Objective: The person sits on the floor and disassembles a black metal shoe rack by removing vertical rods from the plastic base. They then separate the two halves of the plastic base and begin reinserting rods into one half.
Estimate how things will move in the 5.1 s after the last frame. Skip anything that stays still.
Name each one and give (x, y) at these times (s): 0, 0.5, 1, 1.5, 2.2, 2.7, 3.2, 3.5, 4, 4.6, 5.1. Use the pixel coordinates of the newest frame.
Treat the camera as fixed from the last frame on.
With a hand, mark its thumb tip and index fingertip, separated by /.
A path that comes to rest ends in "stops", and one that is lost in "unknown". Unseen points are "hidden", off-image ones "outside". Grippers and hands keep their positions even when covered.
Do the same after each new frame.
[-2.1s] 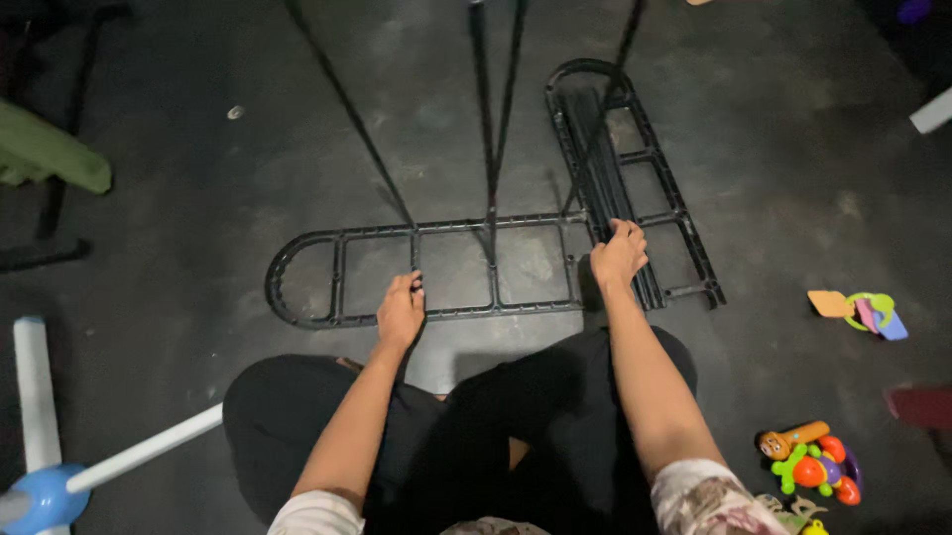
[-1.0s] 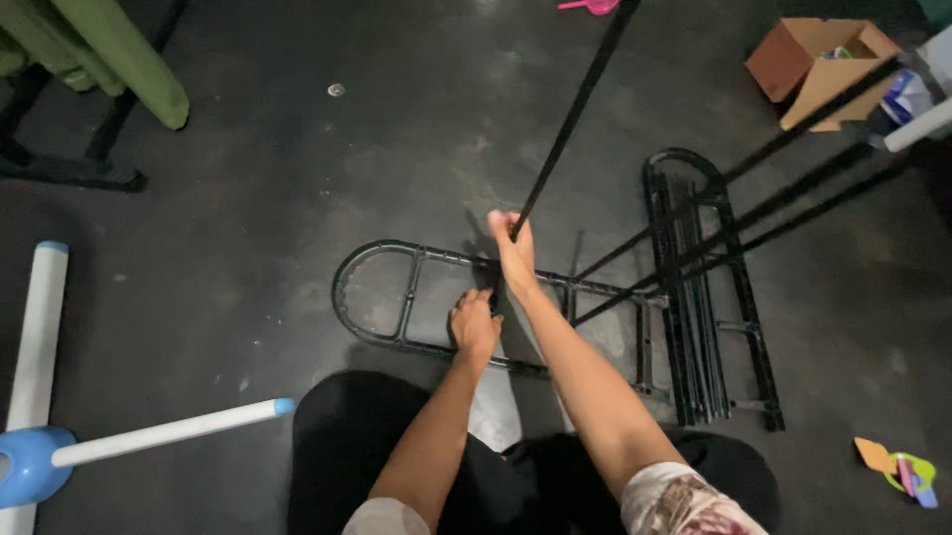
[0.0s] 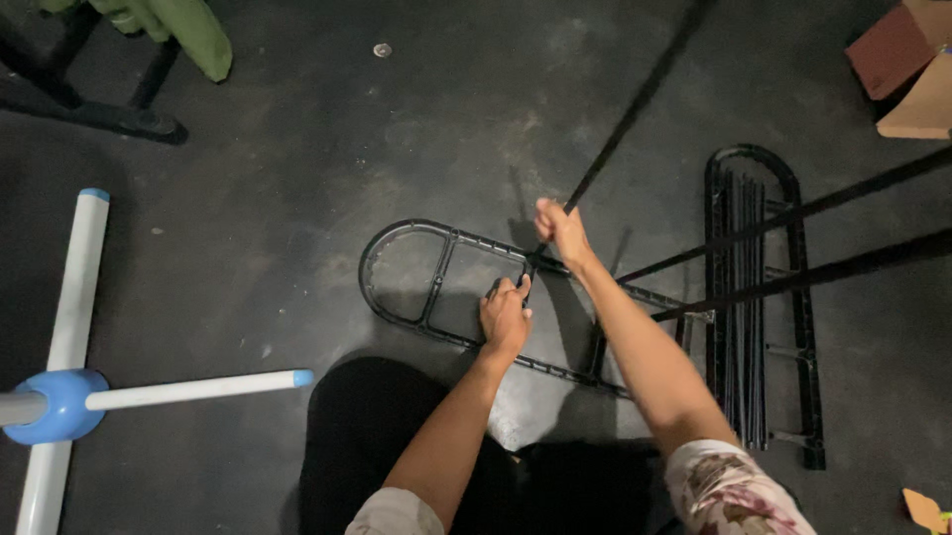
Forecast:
black plastic arched side frame: (524, 305) (520, 306) (523, 307) (520, 306) (529, 307) (549, 307) (548, 306) (544, 304) (542, 308) (533, 303) (524, 302)
black metal rod: (622, 129) (649, 145) (614, 142) (669, 138) outside (893, 297) (750, 303) (747, 305) (747, 305) hidden hidden
black metal rod: (803, 279) (803, 279) (803, 279) (803, 279) (803, 279) (803, 279) (803, 279) (803, 279) (803, 279) (803, 279) (790, 260)
left hand: (529, 313)/(529, 278) (527, 313)/(528, 279) (527, 313)/(528, 280) (526, 310)/(526, 277) (530, 308)/(522, 275) (531, 316)/(527, 285) (527, 319)/(525, 289) (530, 320)/(530, 291) (533, 323)/(533, 293) (564, 346)/(571, 323) (580, 374)/(567, 362)
right hand: (542, 201)/(559, 224) (542, 244)/(550, 238) (554, 231)/(556, 225) (575, 203)/(582, 198) (713, 334)/(711, 324) (799, 350)/(808, 335) (744, 345)/(756, 331) (730, 356)/(741, 324) (715, 358)/(743, 331) (642, 328)/(658, 306) (631, 286)/(617, 290)

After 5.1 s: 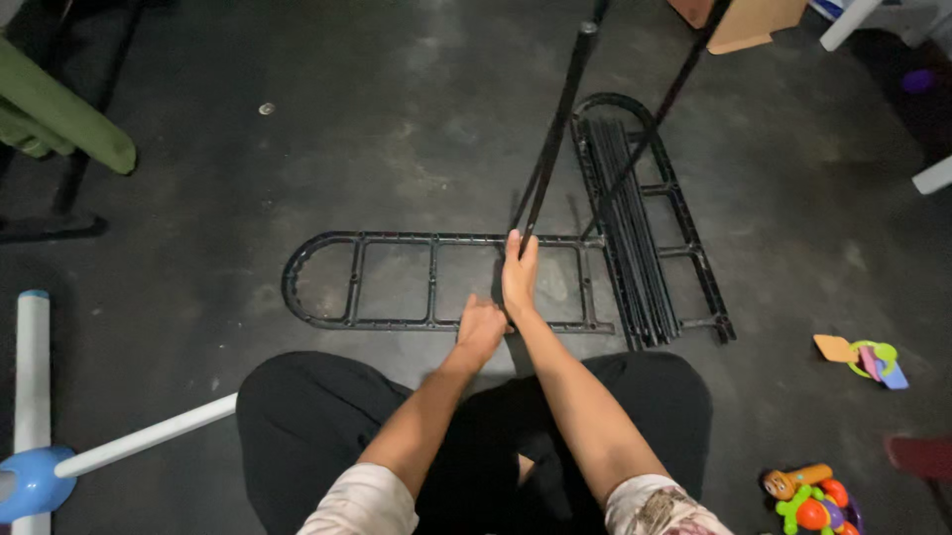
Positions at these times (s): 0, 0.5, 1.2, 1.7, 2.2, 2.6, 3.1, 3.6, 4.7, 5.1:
black metal rod: (552, 156) (555, 155) (548, 184) (535, 179) (550, 180) (555, 158) (571, 153) (552, 158) (524, 129) (549, 134)
left hand: (511, 332)/(497, 325) (513, 321)/(504, 327) (507, 323)/(503, 326) (502, 323)/(513, 303) stops
right hand: (514, 236)/(510, 244) (511, 229)/(517, 255) (511, 266)/(516, 258) (512, 264)/(514, 257) (515, 262)/(520, 256) (516, 247)/(519, 243) (519, 252)/(521, 247) (516, 242)/(519, 248) (497, 233)/(518, 248) (509, 252)/(518, 248)

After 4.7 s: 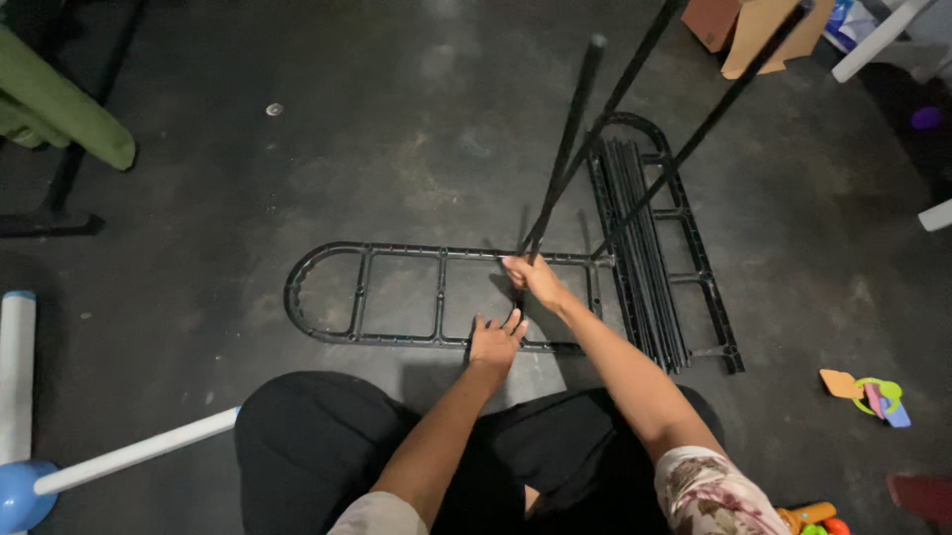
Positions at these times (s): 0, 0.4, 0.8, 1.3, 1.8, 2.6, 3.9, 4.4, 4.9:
black metal rod: (559, 166) (585, 174) (571, 182) (557, 175) (548, 172) (527, 177) (580, 182) (575, 172) (618, 165)
left hand: (505, 350)/(524, 322) (504, 348)/(524, 323) (505, 345)/(523, 324) (554, 266)/(546, 251) (553, 213)/(543, 257) (509, 319)/(477, 275) (510, 349)/(508, 311) stops
right hand: (509, 258)/(528, 275) (523, 281)/(532, 276) (525, 285)/(528, 278) (517, 339)/(523, 311) (516, 353)/(522, 328) (506, 281)/(525, 262) (515, 264)/(527, 272) (518, 273)/(524, 263) (540, 225)/(540, 220)

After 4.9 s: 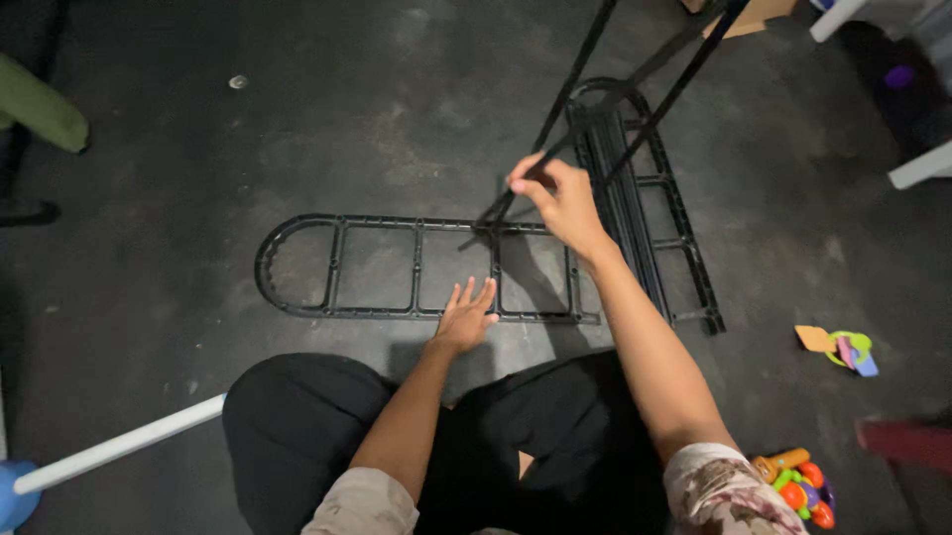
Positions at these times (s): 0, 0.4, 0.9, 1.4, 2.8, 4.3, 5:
black metal rod: (595, 119) (702, 157) (627, 197) (618, 206) hidden hidden hidden
black metal rod: (558, 107) (558, 107) (558, 107) (558, 107) (533, 98) (629, 206) (634, 200)
left hand: (494, 318)/(491, 280) (493, 313)/(490, 277) (490, 314)/(485, 276) (487, 311)/(484, 274) (497, 289)/(496, 253) (493, 282)/(489, 248) (494, 279)/(492, 247)
right hand: (517, 185)/(518, 180) (590, 226)/(592, 216) (644, 230)/(652, 218) (626, 251)/(629, 225) (492, 177)/(495, 206) (626, 249)/(636, 230) (637, 254)/(636, 234)

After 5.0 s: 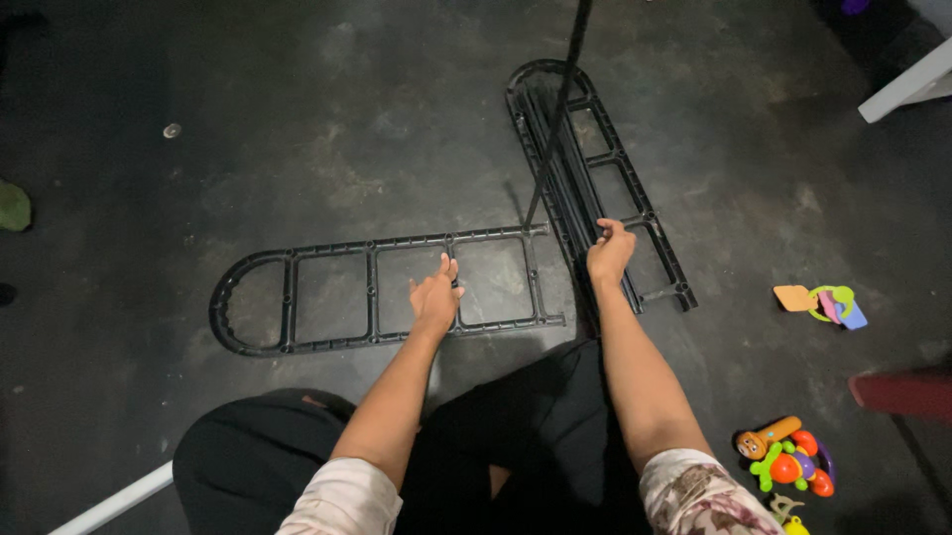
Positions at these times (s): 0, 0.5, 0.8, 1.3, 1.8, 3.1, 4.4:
black plastic arched side frame: (382, 293) (382, 292) (383, 293) (385, 295) (382, 292) (385, 257) (410, 199)
black plastic arched side frame: (598, 184) (598, 184) (598, 184) (598, 184) (598, 184) (598, 184) (552, 185)
black metal rod: (558, 113) (558, 113) (558, 113) (579, 91) (609, 88) (587, 207) (534, 213)
left hand: (460, 293)/(454, 261) (459, 293)/(454, 260) (461, 294)/(456, 260) (462, 297)/(456, 265) (460, 297)/(457, 265) (444, 292)/(442, 264) (400, 262)/(414, 242)
right hand: (606, 244)/(602, 224) (595, 250)/(599, 229) (548, 222)/(572, 193) (533, 170)/(532, 200) (571, 131)/(581, 158) (591, 245)/(612, 222) (608, 259)/(610, 230)

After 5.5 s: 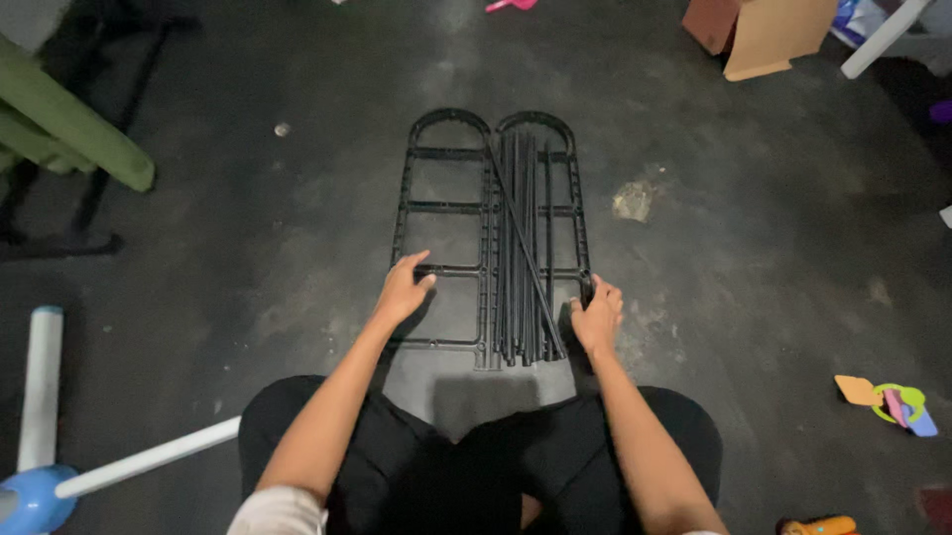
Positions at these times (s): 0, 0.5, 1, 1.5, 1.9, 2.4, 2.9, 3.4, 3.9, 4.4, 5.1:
black plastic arched side frame: (443, 230) (436, 225) (429, 224) stops
black metal rod: (524, 245) (516, 228) hidden hidden hidden hidden hidden hidden hidden hidden hidden
bundle of black metal rods: (522, 248) (517, 239) (490, 236) (488, 237) (498, 243) (600, 226) (605, 239) (600, 235) (599, 233) (600, 232) (603, 256)
left hand: (431, 278)/(425, 252) (471, 325)/(469, 304) (470, 325)/(467, 306) (460, 327)/(456, 309) (461, 326)/(458, 307) (454, 320)/(452, 301) (450, 314)/(450, 296) (445, 313)/(444, 295) (444, 312)/(442, 295) (444, 312)/(443, 295) (387, 291)/(393, 275)
right hand: (575, 301)/(597, 276) (485, 315)/(547, 280) (465, 314)/(506, 274) (465, 310)/(503, 282) (480, 312)/(513, 283) (579, 307)/(620, 277) (583, 312)/(623, 285) (585, 315)/(623, 283) (585, 316)/(626, 285) (587, 306)/(635, 288) (545, 309)/(537, 295)

